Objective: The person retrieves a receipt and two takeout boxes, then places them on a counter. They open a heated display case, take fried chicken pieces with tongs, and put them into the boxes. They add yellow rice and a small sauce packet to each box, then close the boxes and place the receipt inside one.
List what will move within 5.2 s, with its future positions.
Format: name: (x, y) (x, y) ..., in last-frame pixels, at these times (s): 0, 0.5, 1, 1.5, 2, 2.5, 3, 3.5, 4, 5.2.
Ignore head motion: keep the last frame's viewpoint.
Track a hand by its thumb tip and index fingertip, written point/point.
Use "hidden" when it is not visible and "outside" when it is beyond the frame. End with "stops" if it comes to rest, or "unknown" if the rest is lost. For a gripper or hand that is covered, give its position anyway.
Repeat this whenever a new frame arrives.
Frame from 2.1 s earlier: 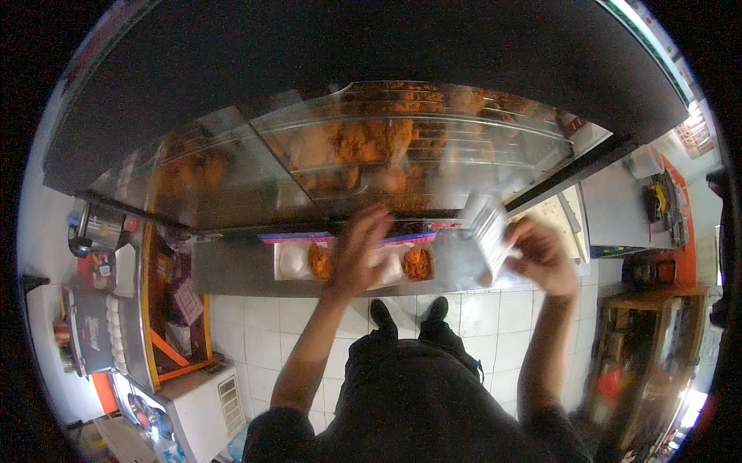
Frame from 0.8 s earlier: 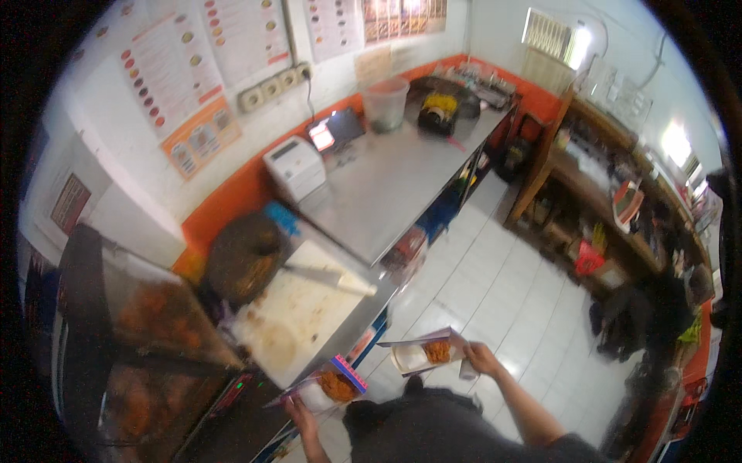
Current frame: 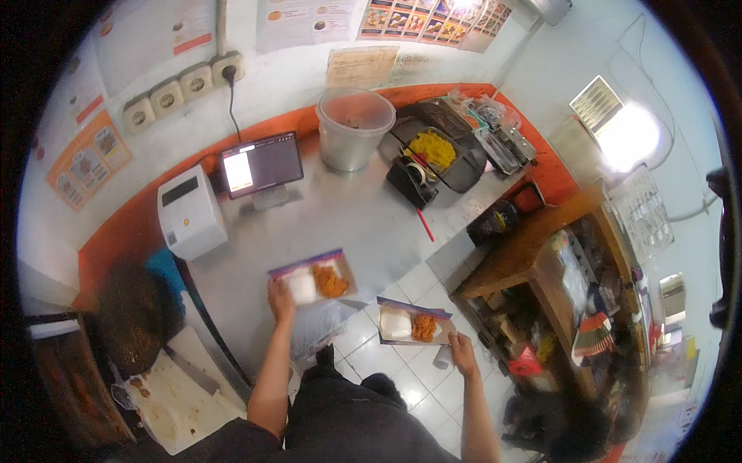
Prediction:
takeout box with rice and fried chicken: (313, 281) (337, 199) stops
takeout box with rice and fried chicken: (413, 324) (358, 238) (375, 208) (366, 214) (363, 218) (362, 224) stops
white paper receipt: (443, 358) (398, 250) (425, 254) (408, 257) (401, 244) stops
clear packet of green sauce: hidden hidden hidden hidden hidden hidden hidden (362, 112) (380, 223) (371, 179)
clear packet of green sauce: hidden hidden hidden hidden hidden hidden hidden (357, 118) (358, 232) (372, 247)
left hand: (278, 278)/(277, 278) (286, 222)/(282, 226) (413, 254)/(411, 253) (389, 241)/(385, 235) (383, 245)/(379, 240) (364, 258)/(362, 259) (345, 257)/(339, 254) (340, 235)/(329, 232) (351, 249)/(351, 243) (386, 264)/(380, 259)
right hand: (450, 332)/(444, 340) (391, 240)/(392, 237) (427, 247)/(425, 240) (420, 262)/(406, 250) (404, 241)/(406, 232) (354, 148)/(352, 150) (356, 153)/(355, 155) (379, 107)/(378, 107) (390, 219)/(388, 218) (381, 186)/(376, 184)

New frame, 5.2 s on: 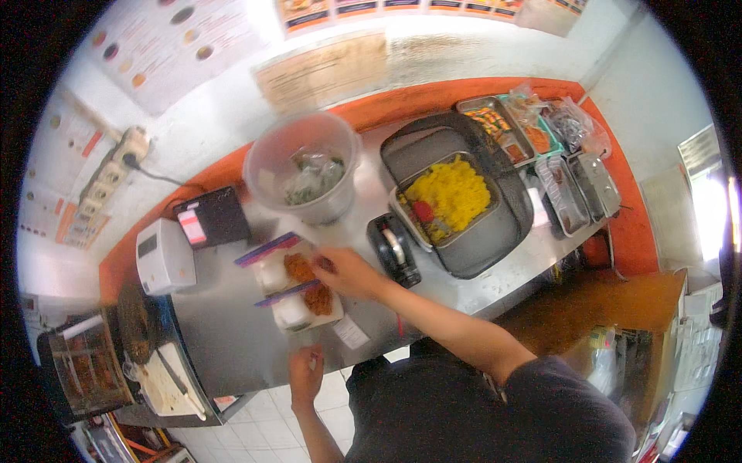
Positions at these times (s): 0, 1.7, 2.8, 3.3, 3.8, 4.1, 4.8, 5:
small red scoop: (423, 212) (419, 204) (422, 216) (430, 229) (430, 220) (445, 188) (329, 303) (326, 300)
left hand: (322, 356)/(319, 347) (440, 253)/(418, 245) (447, 249)/(421, 236) (447, 249)/(427, 232) (444, 250)/(420, 235) (441, 307)/(435, 289) (335, 392)/(334, 379) (316, 404)/(316, 391)
right hand: (321, 274)/(320, 265) (431, 212)/(436, 210) (440, 214)/(439, 211) (451, 231)/(450, 228) (445, 219)/(447, 222) (459, 195)/(457, 200) (364, 300)/(349, 290) (358, 301)/(347, 289)

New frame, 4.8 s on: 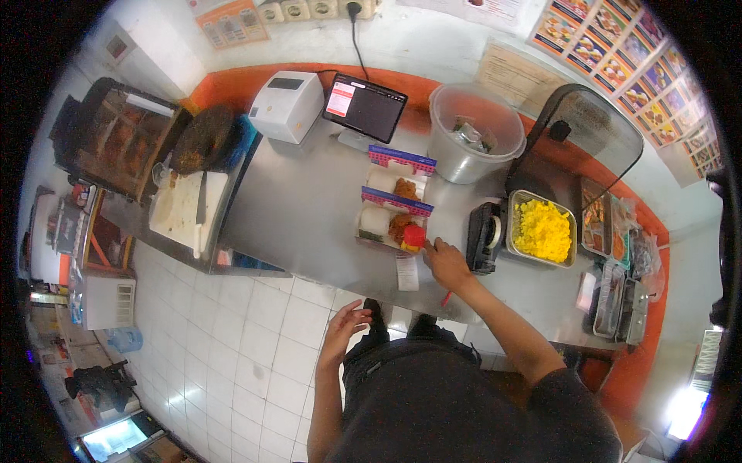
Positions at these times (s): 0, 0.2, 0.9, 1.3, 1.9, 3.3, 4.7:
small red scoop: (414, 236) (420, 232) (531, 243) (523, 243) (507, 241) (511, 245) (529, 223)
left hand: (359, 312)/(362, 301) (329, 311)/(334, 303) (507, 309)/(510, 297) (521, 290)/(517, 276) (510, 273)/(505, 254) (511, 271)/(510, 256) (461, 321)/(465, 306)
right hand: (435, 257)/(428, 242) (433, 254)/(430, 239) (534, 260)/(533, 258) (526, 258)/(524, 254) (514, 258)/(511, 248) (525, 256)/(521, 253) (544, 238)/(538, 235)

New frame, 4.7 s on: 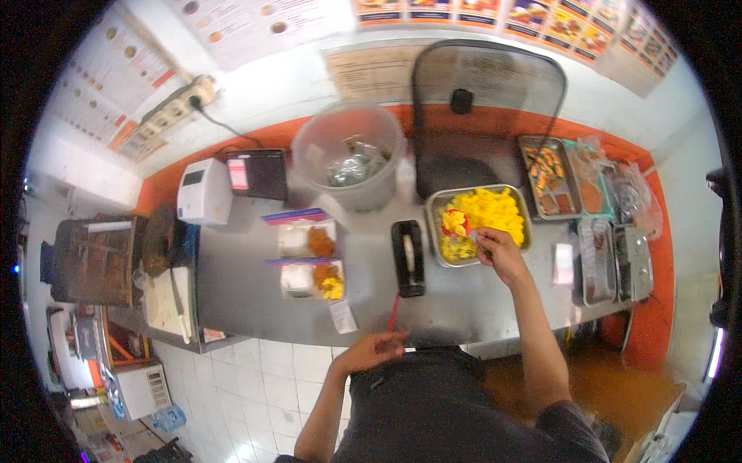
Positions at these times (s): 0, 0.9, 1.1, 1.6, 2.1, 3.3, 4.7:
small red scoop: (456, 223) (343, 224) (352, 223) (452, 234) stops
left hand: (400, 352)/(406, 334) (323, 385)/(327, 378) (321, 383)/(322, 379) (345, 335)/(338, 328) (347, 338)/(346, 330) (334, 344)/(327, 333) (349, 342)/(353, 328)
right hand: (475, 236)/(468, 235) (353, 243)/(351, 235) (365, 243)/(364, 236) (473, 255)/(476, 246) (391, 328)/(393, 312) (534, 152)/(534, 146) (323, 226)/(327, 220)

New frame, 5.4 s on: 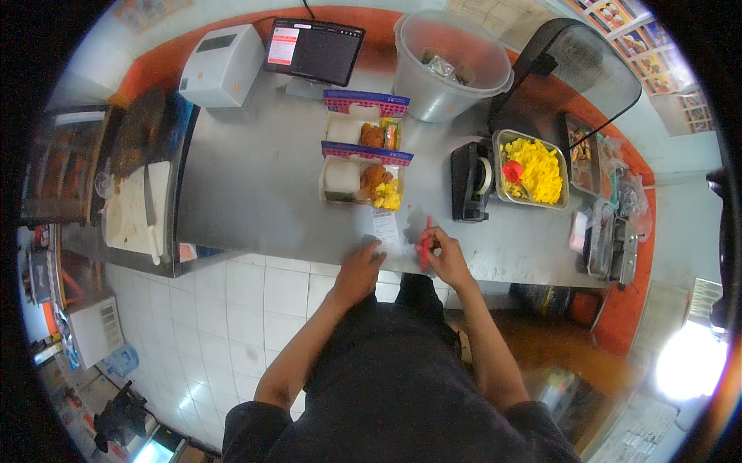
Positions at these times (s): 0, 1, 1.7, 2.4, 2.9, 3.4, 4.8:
takeout box with rice and fried chicken: (362, 177) (362, 177) (364, 178) (364, 182) (362, 179) (359, 186) (334, 183)
red pen: (425, 242) (408, 250) (420, 179) (422, 173) stops
left hand: (376, 270)/(383, 254) (375, 271)/(382, 258) (341, 186)/(318, 170) (315, 184)/(317, 166) (353, 187)/(352, 173) (306, 182)/(310, 181) (317, 192)/(297, 184)
right hand: (424, 243)/(422, 239) (396, 246)/(393, 248) (406, 195)/(423, 171) (413, 196)/(410, 175) (410, 196)/(410, 174) (408, 205)/(403, 186) (412, 205)/(418, 186)

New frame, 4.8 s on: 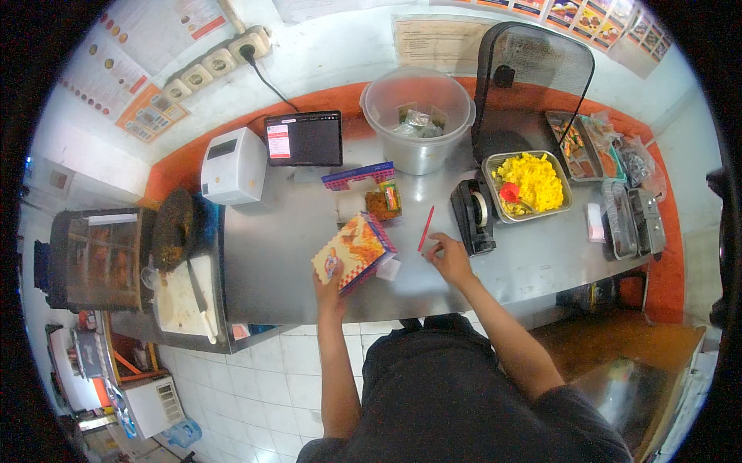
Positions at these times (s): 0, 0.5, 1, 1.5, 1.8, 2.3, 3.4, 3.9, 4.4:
takeout box with rice and fried chicken: (354, 252) (365, 263) (391, 245) (377, 238) (357, 253) (368, 243) stops
left hand: (341, 263)/(324, 259) (350, 272)/(337, 267) (366, 257)/(375, 252) (350, 251)/(363, 245) (349, 263)/(336, 258) (353, 215)/(312, 197) (326, 208)/(329, 196) (332, 220)/(335, 202) (346, 202)/(364, 197)
right hand: (426, 254)/(428, 236) (480, 244)/(475, 248) (462, 272)/(458, 271) (396, 267)/(389, 259) (410, 238)/(403, 231) (395, 201)/(412, 183) (415, 189)/(398, 162) (414, 216)/(409, 206) (411, 213)/(410, 204)

